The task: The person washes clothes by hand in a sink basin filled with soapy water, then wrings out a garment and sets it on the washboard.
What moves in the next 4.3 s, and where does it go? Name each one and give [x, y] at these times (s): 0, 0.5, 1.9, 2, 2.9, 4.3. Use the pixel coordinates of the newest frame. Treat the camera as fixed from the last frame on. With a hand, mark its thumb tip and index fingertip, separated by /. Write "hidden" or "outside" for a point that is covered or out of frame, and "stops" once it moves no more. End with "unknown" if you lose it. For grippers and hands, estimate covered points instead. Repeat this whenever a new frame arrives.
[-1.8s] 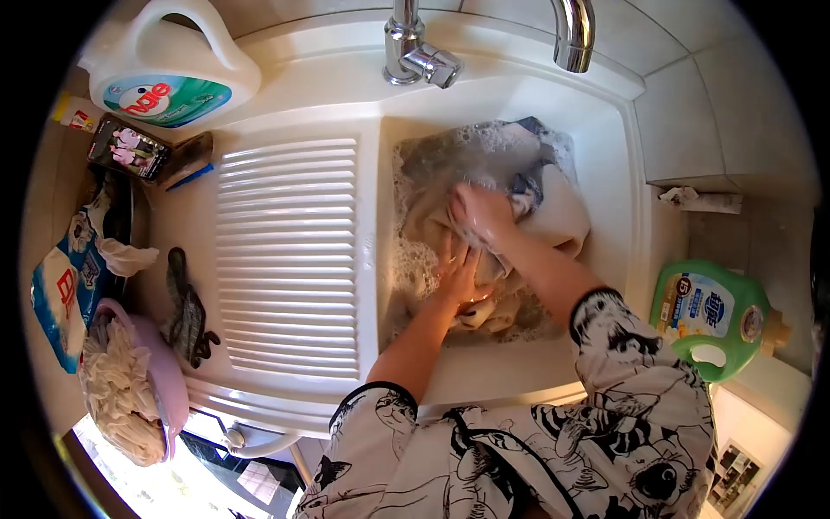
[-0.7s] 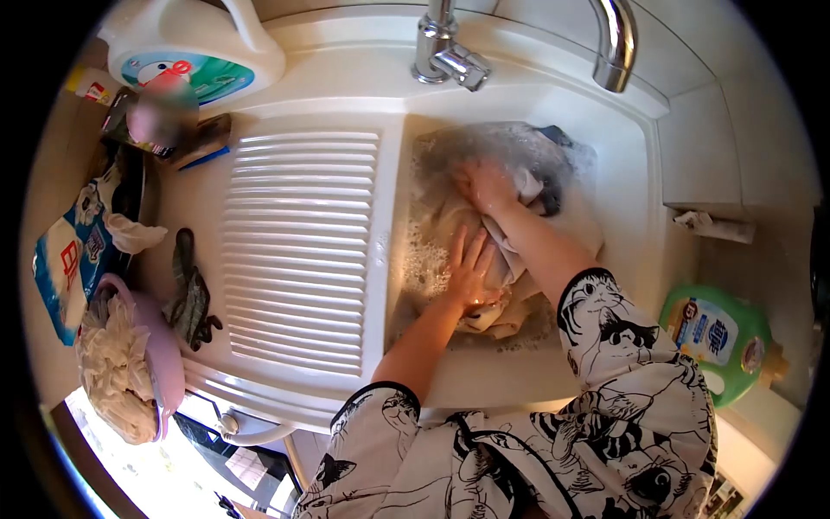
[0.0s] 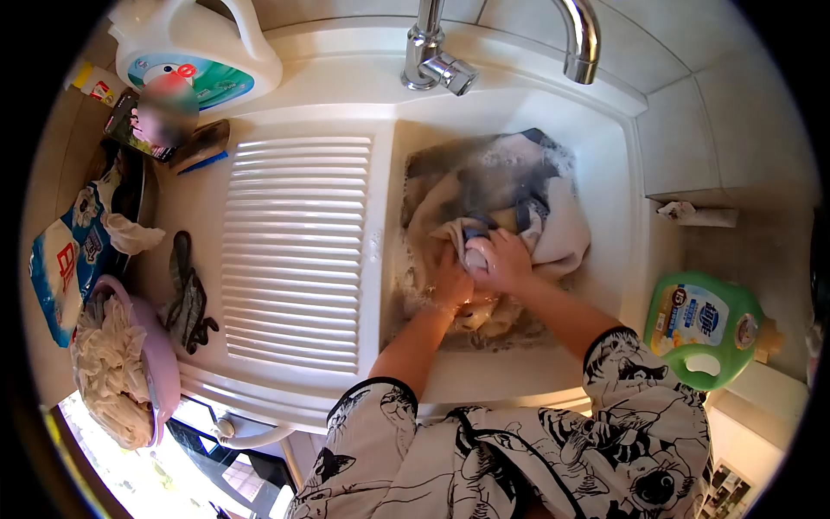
beige garment with dark blue-gray trim: [499, 234] [492, 243] [504, 244] [504, 246] [527, 299] [481, 247]
left hand: [485, 291]/[478, 243] [496, 276]/[478, 235] [481, 281]/[472, 243] [473, 268]/[456, 231] [550, 308]/[547, 254] [472, 286]/[474, 244]
right hand: [471, 262]/[470, 243] [455, 163]/[455, 154] [471, 212]/[483, 205] [479, 240]/[490, 233] [625, 285]/[597, 295] [472, 175]/[480, 162]

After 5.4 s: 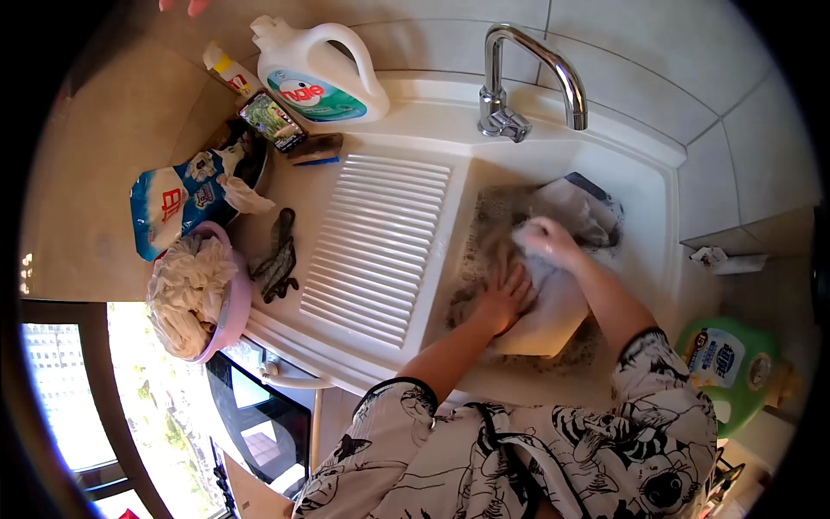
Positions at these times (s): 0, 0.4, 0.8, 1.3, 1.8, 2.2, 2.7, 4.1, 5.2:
left hand: [519, 306]/[527, 278] [516, 302]/[528, 277] [517, 297]/[527, 277] [512, 286]/[530, 267] [512, 288]/[510, 271] [511, 286]/[522, 265] [513, 290]/[516, 268] [511, 289]/[514, 252] [511, 194]/[488, 187]
right hand: [523, 232]/[524, 224] [517, 241]/[512, 227] [517, 234]/[521, 224] [509, 226]/[512, 214] [512, 283]/[511, 266] [518, 209]/[522, 195] [509, 261]/[514, 248] [525, 240]/[540, 211] [567, 277]/[581, 250]

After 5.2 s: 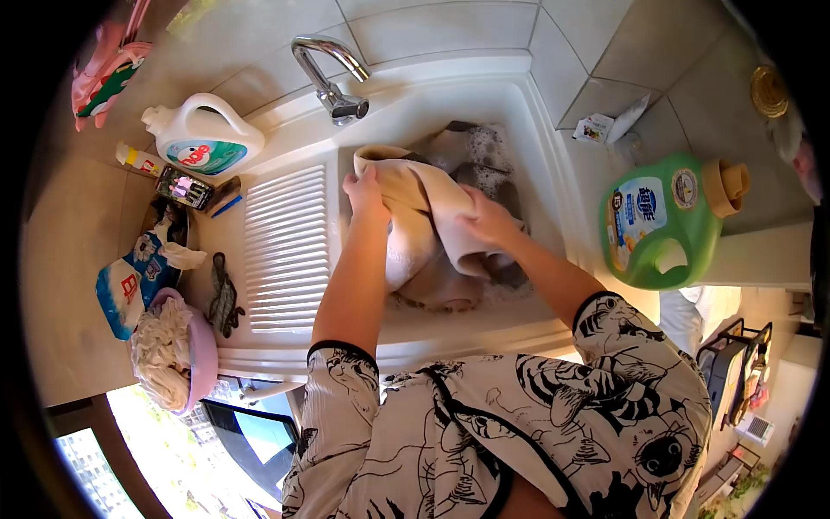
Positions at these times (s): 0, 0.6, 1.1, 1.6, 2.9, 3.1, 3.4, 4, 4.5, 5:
beige garment with dark blue-gray trim: [428, 223] [442, 234] [422, 222] [424, 220] [441, 227] [443, 226] [436, 229] [439, 219] [417, 216] [426, 226]
left hand: [373, 163]/[360, 167] [442, 198]/[429, 188] [496, 208]/[479, 213] [479, 209]/[467, 221] [442, 187]/[430, 204] [426, 194]/[420, 195] [457, 230]/[452, 214] [443, 208]/[434, 193] [472, 196]/[462, 200] [466, 233]/[437, 202]
right hand: [458, 211]/[465, 183] [456, 187]/[458, 194] [475, 204]/[459, 207] [466, 204]/[454, 208] [459, 201]/[446, 214] [458, 191]/[463, 196] [465, 200]/[473, 201] [461, 184]/[463, 192] [470, 195]/[457, 199] [440, 192]/[435, 204]

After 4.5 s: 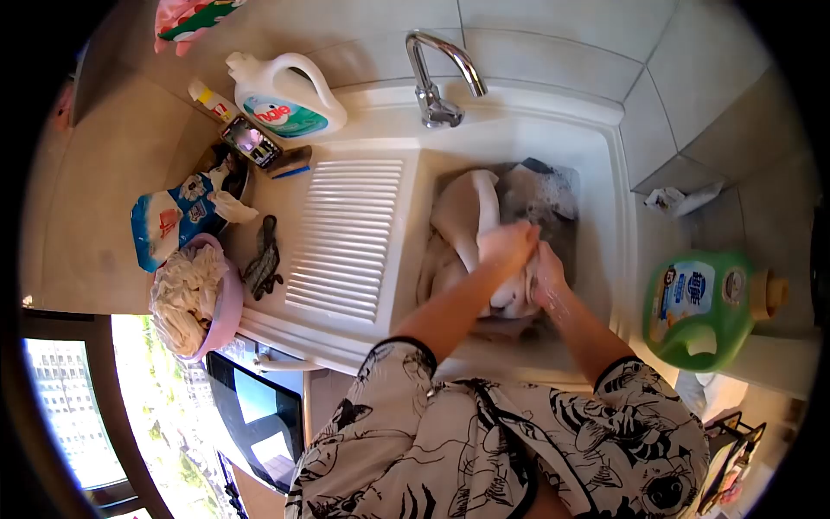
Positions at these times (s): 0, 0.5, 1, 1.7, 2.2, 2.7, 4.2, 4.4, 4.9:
beige garment with dark blue-gray trim: [486, 244] [495, 259] [496, 239] [484, 247] [504, 264] [506, 262] [510, 256] stops
left hand: [545, 241]/[534, 242] [531, 276]/[510, 237] [502, 162]/[497, 142] [389, 201]/[371, 170] [493, 280]/[491, 236] [507, 277]/[501, 237] [494, 302]/[487, 260] [494, 309]/[492, 270] [504, 300]/[489, 253]
right hand: [541, 237]/[527, 238] [518, 230]/[510, 239] [489, 302]/[531, 240] [567, 186]/[569, 172] [523, 247]/[528, 219] [520, 243]/[529, 224] [500, 230]/[506, 235] [506, 299]/[511, 288] [530, 234]/[533, 232]

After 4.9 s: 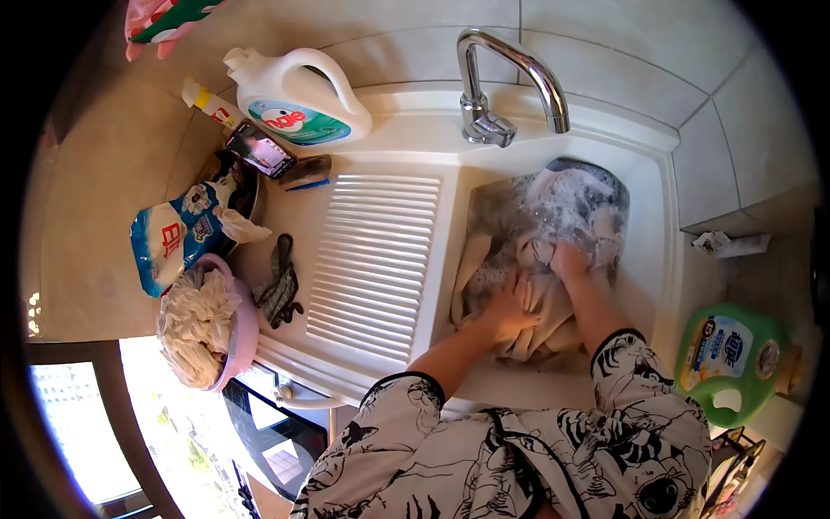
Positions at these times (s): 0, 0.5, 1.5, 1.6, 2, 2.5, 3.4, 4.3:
beige garment with dark blue-gray trim: [538, 270] [548, 277] [551, 268] [550, 270] [546, 271] [547, 266] [570, 308] [537, 284]
left hand: [535, 317]/[520, 268] [524, 335]/[518, 305] [518, 333]/[510, 307] [519, 327]/[515, 302] [528, 337]/[516, 289] [541, 321]/[557, 299] [486, 298]/[502, 262] [486, 301]/[490, 284]
right hand: [559, 247]/[561, 243] [539, 309]/[545, 298] [530, 313]/[532, 297] [523, 318]/[525, 294] [526, 256]/[531, 252] [581, 235]/[583, 229] [649, 256]/[645, 235] [514, 275]/[522, 243]

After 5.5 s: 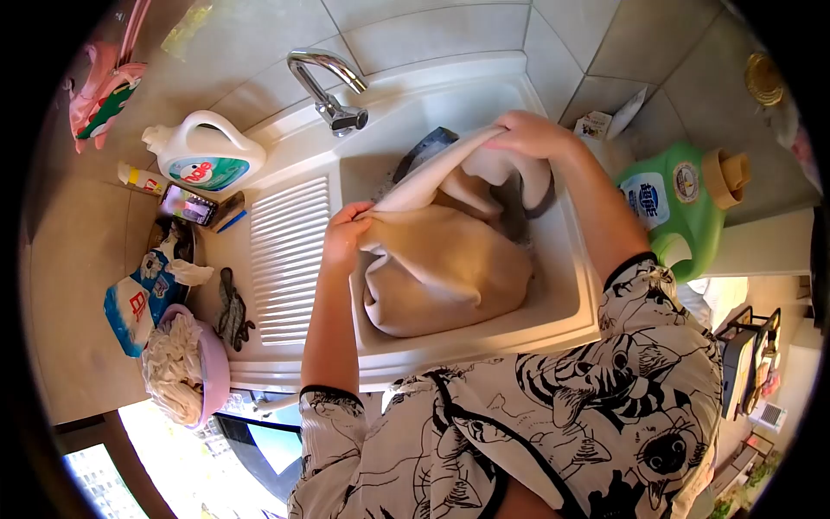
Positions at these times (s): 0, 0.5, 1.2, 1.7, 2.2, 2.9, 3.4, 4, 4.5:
beige garment with dark blue-gray trim: [447, 247] [448, 250] [442, 244] [452, 246] [449, 238] [455, 245] [459, 237] [459, 236] [466, 234]
left hand: [367, 216]/[374, 201] [379, 238]/[387, 231] [438, 279]/[429, 242] [438, 304]/[429, 260] [435, 299]/[432, 251] [434, 298]/[426, 274] [434, 279]/[421, 237] [422, 279]/[420, 274] [420, 268]/[421, 255]
right hand: [484, 143]/[492, 140] [468, 165]/[466, 159] [429, 198]/[443, 182] [446, 210]/[445, 191] [428, 195]/[430, 177] [432, 245]/[430, 223] [423, 193]/[423, 190] [430, 240]/[435, 217] [427, 200]/[429, 184]

